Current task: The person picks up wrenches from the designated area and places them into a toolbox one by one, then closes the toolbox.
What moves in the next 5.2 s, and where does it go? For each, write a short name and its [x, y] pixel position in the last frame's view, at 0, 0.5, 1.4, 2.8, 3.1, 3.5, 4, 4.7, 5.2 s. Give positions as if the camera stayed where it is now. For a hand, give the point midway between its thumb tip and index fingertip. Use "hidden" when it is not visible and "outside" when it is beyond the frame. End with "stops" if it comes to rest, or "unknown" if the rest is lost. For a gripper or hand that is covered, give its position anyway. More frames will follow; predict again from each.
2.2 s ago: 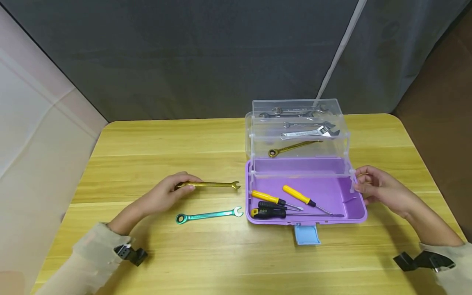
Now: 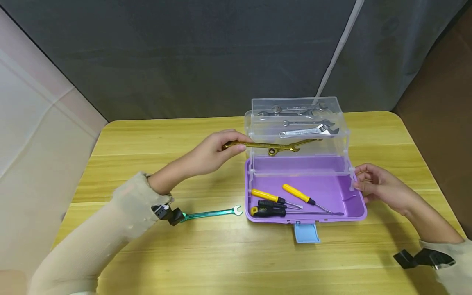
gold combination wrench: [262, 146] [285, 148] [300, 151] [310, 154] stops
left hand: [239, 146] [263, 148] [282, 149] [276, 159] [276, 159] [277, 158] [268, 165] [231, 179] [207, 199]

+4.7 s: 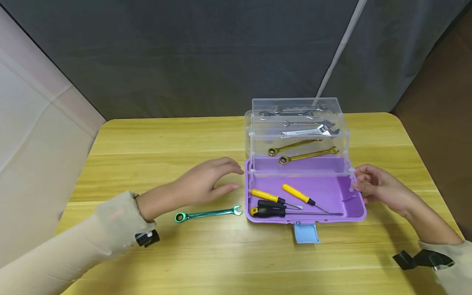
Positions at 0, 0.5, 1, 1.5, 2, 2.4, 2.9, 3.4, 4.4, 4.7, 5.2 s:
teal combination wrench: [209, 214] [209, 214] [209, 214] [210, 212] [210, 209] [210, 204] [211, 196] [210, 195] [202, 183] [200, 178] [203, 170]
left hand: [231, 179] [207, 199] [189, 217] [188, 214] [188, 211] [189, 204] [192, 196] [192, 196] [180, 184] [179, 179] [180, 172]

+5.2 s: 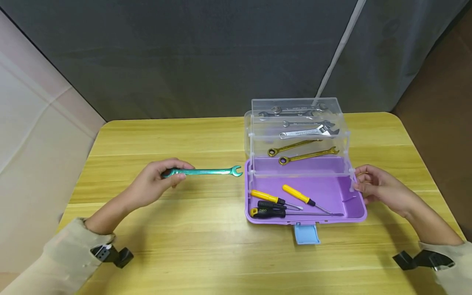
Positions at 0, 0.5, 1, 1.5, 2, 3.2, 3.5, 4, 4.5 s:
teal combination wrench: [202, 171] [215, 165] [238, 159] [263, 155] [287, 156] [296, 164] [296, 167] stops
left hand: [180, 173] [192, 167] [215, 160] [241, 155] [265, 155] [273, 164] stops

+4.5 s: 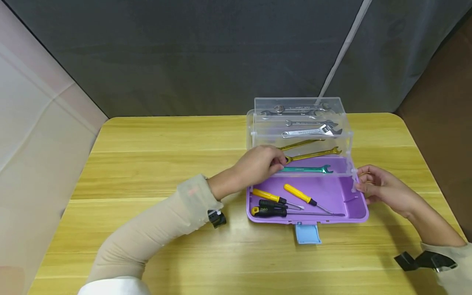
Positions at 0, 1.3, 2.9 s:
left hand: [274, 165] [230, 119] unknown
right hand: [343, 181] [343, 136] unknown

